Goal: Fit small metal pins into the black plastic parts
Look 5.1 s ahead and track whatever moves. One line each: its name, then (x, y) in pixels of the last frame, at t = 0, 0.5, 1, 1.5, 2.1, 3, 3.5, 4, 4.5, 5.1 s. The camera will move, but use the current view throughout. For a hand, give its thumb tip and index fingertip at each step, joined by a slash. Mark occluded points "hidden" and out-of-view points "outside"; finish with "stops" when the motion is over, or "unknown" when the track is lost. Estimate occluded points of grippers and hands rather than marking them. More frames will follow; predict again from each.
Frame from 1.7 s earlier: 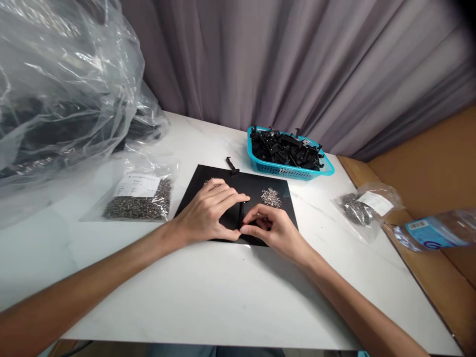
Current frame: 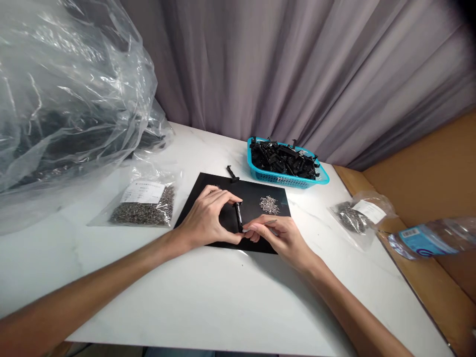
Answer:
black plastic part: (239, 217) (243, 215) (293, 154) hidden hidden hidden hidden hidden hidden hidden
black plastic part: (232, 174) (232, 174) (232, 174) (232, 174) (212, 176) (196, 171) (200, 174) (204, 176) (204, 176) (215, 194)
thin metal tool: (248, 232) (249, 205) (250, 185) (251, 169) (225, 193) hidden hidden hidden (241, 218) (250, 214)
left hand: (239, 229)/(240, 204) (247, 230)/(243, 203) (234, 209)/(240, 184) (222, 191)/(227, 191) (217, 166)/(219, 164) (203, 152)/(210, 166) (211, 158)/(215, 172) (215, 163)/(218, 175) (217, 166)/(218, 178) (227, 170)/(231, 188)
right hand: (252, 227)/(245, 235) (255, 206)/(251, 214) (292, 157)/(291, 161) (255, 168)/(249, 171) (223, 196)/(217, 194) (222, 211)/(217, 199) (228, 211)/(221, 199) (228, 216)/(222, 198) (235, 209)/(234, 211) (239, 226)/(231, 214)

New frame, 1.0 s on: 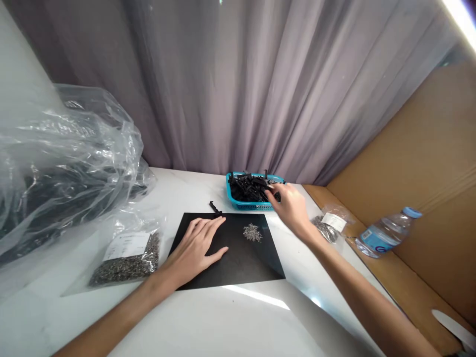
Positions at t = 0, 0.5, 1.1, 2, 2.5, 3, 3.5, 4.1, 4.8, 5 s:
black plastic part: (215, 209) (215, 209) (202, 218) (188, 217) (191, 219) (194, 220) (195, 220) (206, 235) (222, 247) (231, 245)
thin metal tool: (236, 220) (235, 204) (215, 232) hidden hidden hidden (232, 253) (240, 248) (249, 242) (254, 239)
left hand: (225, 246)/(228, 221) (211, 230)/(216, 229) (205, 209)/(206, 205) (192, 199)/(199, 209) (199, 203)/(204, 213) (203, 207)/(207, 216) (205, 209)/(207, 218) (214, 211)/(219, 226) (235, 259)/(232, 259) (235, 265)/(235, 268)
right hand: (267, 190)/(268, 192) (239, 204)/(234, 206) (213, 235)/(207, 234) (214, 250)/(207, 238) (219, 248)/(212, 238) (220, 254)/(213, 236) (226, 245)/(225, 248) (231, 262)/(223, 251) (256, 240)/(245, 241) (262, 234)/(249, 237)

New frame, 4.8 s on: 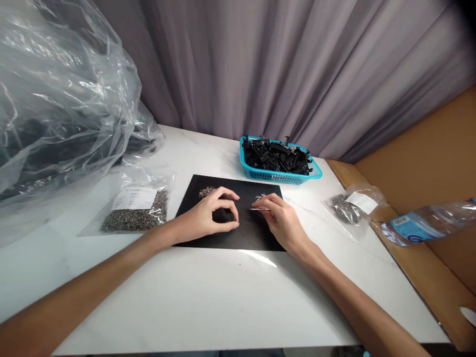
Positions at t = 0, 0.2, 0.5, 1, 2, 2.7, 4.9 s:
black plastic part: (225, 211) (236, 210) (238, 216) (234, 212) (235, 211) (235, 208) hidden
left hand: (239, 224)/(236, 224) (239, 230)/(238, 232) (241, 234)/(248, 207) (236, 229)/(240, 198) (233, 222)/(243, 197) (236, 220)/(242, 192) unknown
right hand: (263, 208)/(252, 208) (271, 203)/(257, 204) (267, 206)/(254, 208) (245, 219)/(244, 221) (239, 224)/(238, 227) (242, 220)/(239, 223) unknown

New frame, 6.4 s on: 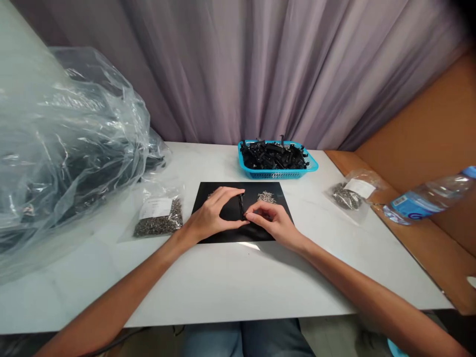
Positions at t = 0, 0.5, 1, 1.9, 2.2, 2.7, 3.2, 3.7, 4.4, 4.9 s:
right hand: (247, 215)/(248, 218) (249, 216)/(248, 221) (248, 223)/(245, 227) (247, 227)/(246, 228) (245, 224)/(246, 227) (245, 223)/(246, 224) (253, 219)/(246, 218) (252, 216)/(251, 222) (257, 228)/(243, 232) (247, 228)/(247, 231)

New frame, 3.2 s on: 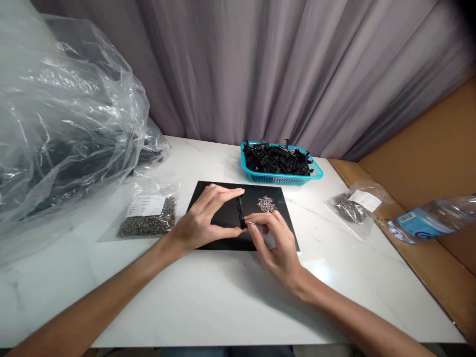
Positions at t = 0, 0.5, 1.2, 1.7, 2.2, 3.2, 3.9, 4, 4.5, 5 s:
black plastic part: (241, 211) (242, 214) (243, 218) (243, 222) (243, 223) (244, 223) (243, 218) stops
thin metal tool: (249, 223) (251, 224) (252, 228) (252, 232) (252, 231) (253, 229) (252, 226) (252, 225) (252, 227) (249, 233)
left hand: (243, 222)/(247, 192) (243, 226)/(250, 195) (242, 227)/(249, 201) (243, 232)/(253, 205) (244, 232)/(252, 206) (246, 231)/(254, 205) (246, 231)/(252, 199) stops
right hand: (255, 227)/(247, 225) (254, 224)/(252, 230) (259, 238)/(243, 240) (247, 237)/(247, 240) (245, 237)/(250, 239) (248, 238)/(251, 239) (255, 230)/(251, 233) (256, 228)/(252, 231) (255, 227)/(253, 231) (255, 234)/(250, 237)

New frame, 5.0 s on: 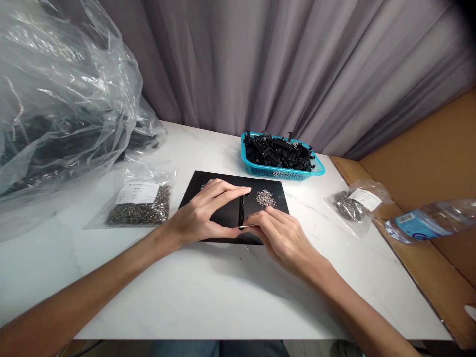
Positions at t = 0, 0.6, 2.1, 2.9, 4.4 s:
black plastic part: (242, 211) (243, 214) (241, 208) (241, 208) (229, 189)
thin metal tool: (246, 226) (249, 223) hidden (249, 237) (246, 212)
left hand: (243, 224)/(255, 191) (243, 223)/(258, 196) (241, 219)/(250, 187) (241, 215)/(255, 186) (236, 202)/(232, 176)
right hand: (252, 228)/(246, 230) (249, 228)/(249, 232) (254, 222)/(250, 223) (250, 223)/(246, 225) (244, 209)/(240, 206)

